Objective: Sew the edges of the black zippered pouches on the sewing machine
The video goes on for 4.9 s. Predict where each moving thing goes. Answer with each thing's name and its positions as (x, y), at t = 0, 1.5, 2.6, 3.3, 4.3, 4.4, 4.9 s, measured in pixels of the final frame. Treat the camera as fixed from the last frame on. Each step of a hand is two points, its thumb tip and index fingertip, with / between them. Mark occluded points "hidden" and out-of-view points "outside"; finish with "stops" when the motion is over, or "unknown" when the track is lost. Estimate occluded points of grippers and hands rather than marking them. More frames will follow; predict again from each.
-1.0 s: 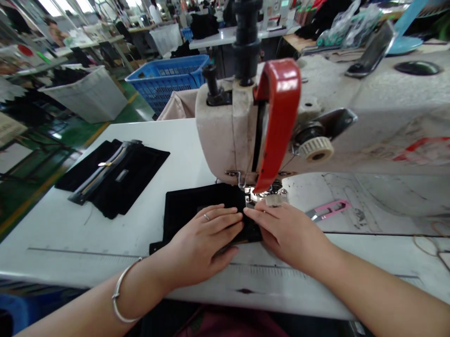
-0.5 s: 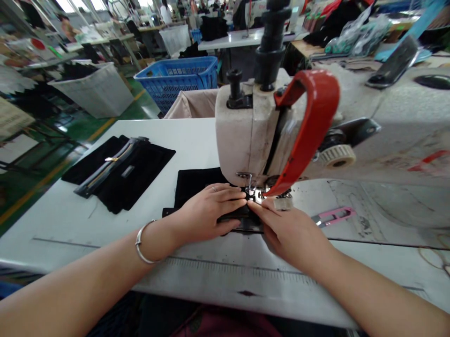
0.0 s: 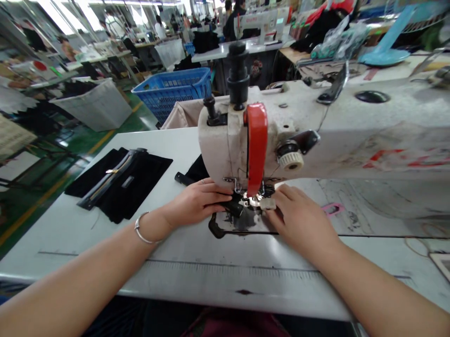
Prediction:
black zippered pouch: (204, 178) (200, 184) (198, 187) outside hidden hidden hidden
black zippered pouch: (131, 185) (131, 185) (131, 185) (131, 185) (141, 172) (140, 171) (78, 182)
left hand: (224, 207)/(234, 200) (238, 202)/(242, 203) (235, 202)/(239, 201) outside (122, 178)/(115, 175) (124, 176)/(118, 174) (48, 182)/(40, 158)
right hand: (268, 205)/(271, 206) (256, 208)/(248, 206) (251, 209)/(245, 208) unknown

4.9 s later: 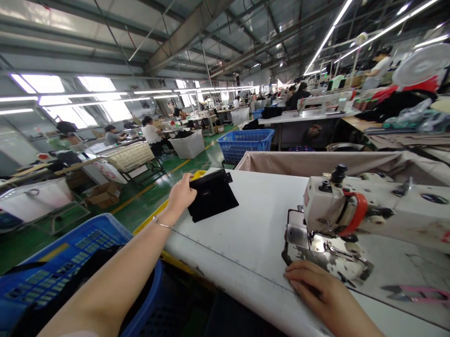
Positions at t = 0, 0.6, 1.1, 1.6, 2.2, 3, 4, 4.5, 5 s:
black zippered pouch: (212, 195) (207, 174) (238, 231) outside outside outside (276, 266) (272, 254) (277, 242)
black pouch piece with gold zipper: hidden (208, 201) (209, 210) (210, 218) (212, 213) stops
left hand: (190, 190)/(193, 177) (188, 180)/(190, 164) (212, 210)/(225, 203) (229, 243)/(234, 227) (308, 293)/(299, 279) (302, 287)/(296, 274) (302, 258)/(312, 259) (299, 237)/(304, 239) (303, 221)/(306, 217)
right hand: (295, 283)/(287, 285) (294, 282)/(286, 284) (258, 247)/(265, 224) (352, 323)/(345, 305) (333, 312)/(336, 325) (337, 309)/(351, 325) unknown

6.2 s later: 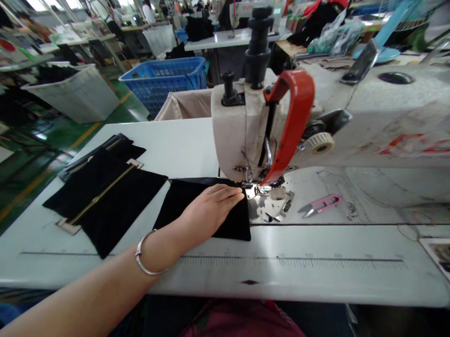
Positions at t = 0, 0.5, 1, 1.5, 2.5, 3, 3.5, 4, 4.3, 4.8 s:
black zippered pouch: (205, 208) (205, 208) (206, 206) (207, 208) (206, 205) (206, 205) (203, 205) (202, 197) (203, 192) (206, 191)
left hand: (231, 206)/(247, 197) (231, 205)/(245, 196) (228, 206)/(248, 198) (229, 206)/(250, 198) (228, 206)/(248, 196) (237, 214)/(247, 199) (232, 226)/(250, 205) (238, 216)/(248, 204) (241, 213)/(248, 206) (240, 217)/(249, 216)

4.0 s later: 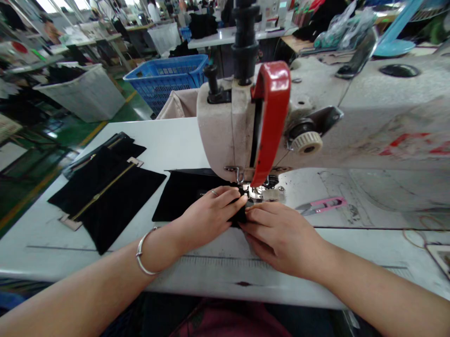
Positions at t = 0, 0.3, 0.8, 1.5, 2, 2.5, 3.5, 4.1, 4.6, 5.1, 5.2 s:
black zippered pouch: (199, 197) (200, 191) (202, 191) (202, 180) (197, 168) (197, 168) (213, 242) (214, 224) (214, 231) stops
left hand: (235, 217)/(246, 204) (237, 214)/(245, 206) (237, 218)/(245, 217) (234, 206)/(241, 206) (232, 190)/(239, 191) (233, 189)/(238, 190) (233, 213)/(243, 201) (198, 265)/(221, 245) (192, 260)/(206, 252) (229, 287)/(242, 276) (229, 289)/(244, 281)
right hand: (249, 236)/(239, 230) (250, 235)/(242, 229) (260, 230)/(251, 229) (255, 219)/(243, 207) (252, 216)/(243, 203) (252, 216)/(243, 203) (251, 221)/(240, 209) (252, 285)/(246, 253) (245, 286)/(243, 288) (254, 303)/(249, 304) (255, 303)/(249, 304)

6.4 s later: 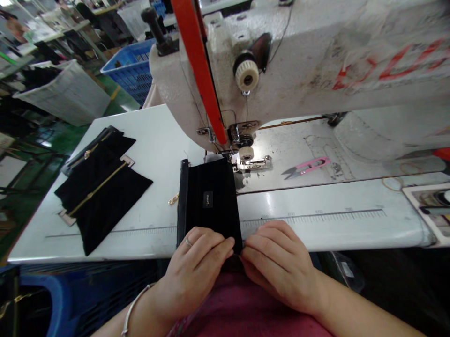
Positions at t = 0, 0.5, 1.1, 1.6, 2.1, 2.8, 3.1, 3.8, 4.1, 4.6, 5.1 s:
black zippered pouch: (209, 203) (208, 202) (207, 209) (205, 209) (207, 209) (210, 210) (208, 200) (208, 198) (208, 198) (208, 192) (205, 172)
left hand: (223, 253)/(236, 243) (225, 256)/(237, 250) (219, 196)/(241, 188) (225, 186)/(225, 188) (213, 185)/(224, 186) (225, 194)/(234, 182) (240, 250)/(240, 214) (229, 241)/(242, 238) (230, 244)/(242, 238) (228, 246)/(239, 243) (224, 212)/(233, 211)
right hand: (245, 256)/(244, 256) (249, 249)/(238, 244) (244, 256)/(236, 255) (234, 258)/(232, 257) (242, 198)/(230, 188) (247, 205)/(236, 202) (246, 244)/(243, 241) (251, 252)/(241, 250) (253, 252)/(245, 251) (254, 243)/(239, 240) (245, 218)/(233, 213)

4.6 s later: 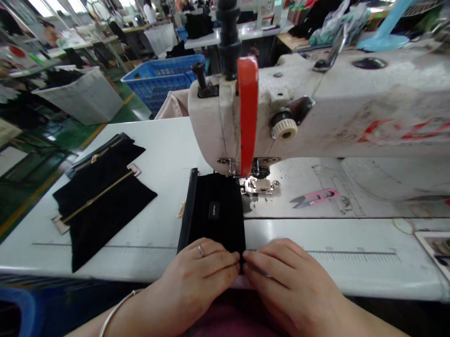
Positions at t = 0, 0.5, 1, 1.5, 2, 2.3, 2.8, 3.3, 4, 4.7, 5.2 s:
black zippered pouch: (214, 213) (212, 191) (212, 179) (205, 163) (199, 164) (193, 167) (206, 223) (200, 213) (200, 210) (201, 193) (197, 176)
left hand: (231, 278)/(243, 275) (230, 238)/(239, 237) (231, 207)/(238, 207) (230, 185)/(235, 185) (231, 187)/(235, 186) (227, 187)/(234, 186) (228, 212)/(239, 200) (243, 238)/(249, 218) (237, 234)/(241, 218) (233, 215)/(241, 204) (231, 198)/(237, 191)
right hand: (259, 278)/(243, 273) (251, 247)/(238, 239) (247, 220)/(240, 210) (247, 214)/(239, 204) (245, 213)/(237, 202) (245, 215)/(237, 204) (255, 216)/(240, 213) (256, 218)/(245, 217) (258, 216)/(244, 215) (256, 214)/(239, 200) (256, 206)/(243, 193)

